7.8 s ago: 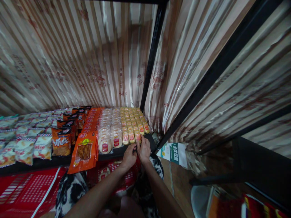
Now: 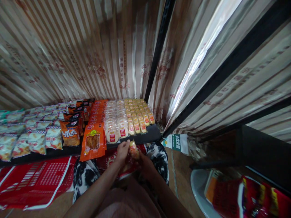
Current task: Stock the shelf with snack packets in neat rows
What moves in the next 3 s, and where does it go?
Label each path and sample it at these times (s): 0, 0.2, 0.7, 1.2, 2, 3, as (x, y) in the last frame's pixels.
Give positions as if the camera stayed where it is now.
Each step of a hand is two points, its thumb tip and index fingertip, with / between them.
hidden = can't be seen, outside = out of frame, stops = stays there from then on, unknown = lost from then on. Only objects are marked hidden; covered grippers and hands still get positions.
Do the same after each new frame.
small yellow snack packet with red label: (134, 150) (136, 147) (145, 145) (148, 140) (152, 132) (149, 124)
left hand: (130, 140)/(129, 148) (131, 139)/(130, 147) (139, 143)/(137, 141) (146, 144)/(143, 144) (148, 142)/(149, 140) (146, 140)/(148, 134)
right hand: (137, 150)/(133, 154) (141, 148)/(137, 151) (150, 144)/(150, 150) (149, 140)/(152, 132) (152, 134)/(155, 127) (147, 126)/(152, 119)

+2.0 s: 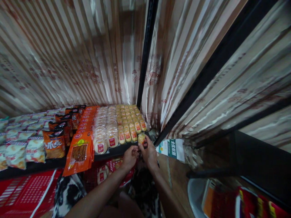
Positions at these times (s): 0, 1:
small yellow snack packet with red label: (142, 140) (140, 131)
left hand: (138, 151)/(139, 149) (136, 149)/(138, 142)
right hand: (142, 143)/(145, 135) (138, 133)/(143, 126)

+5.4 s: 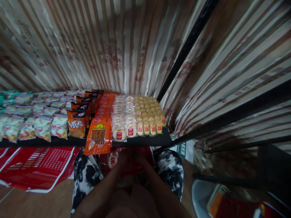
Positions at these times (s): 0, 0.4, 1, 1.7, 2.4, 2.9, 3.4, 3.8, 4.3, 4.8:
small yellow snack packet with red label: hidden (129, 151) (132, 152) (138, 151) (145, 146) (151, 142) (159, 135) (161, 132) (161, 127) (160, 125)

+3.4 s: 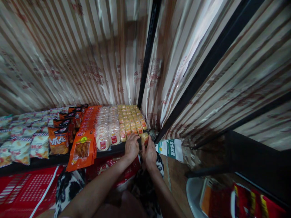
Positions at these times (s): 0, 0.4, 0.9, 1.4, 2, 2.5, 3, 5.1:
small yellow snack packet with red label: (145, 139) (146, 135) (145, 129) (145, 128) (144, 127) (145, 127) (145, 126) (145, 129)
left hand: (135, 142)/(141, 137) (142, 140)/(144, 133) stops
right hand: (144, 144)/(149, 135) (145, 140)/(150, 132) (145, 135)/(150, 127) (145, 132)/(146, 129) (145, 133)/(146, 128) (144, 137)/(145, 130) (144, 137)/(145, 130) unknown

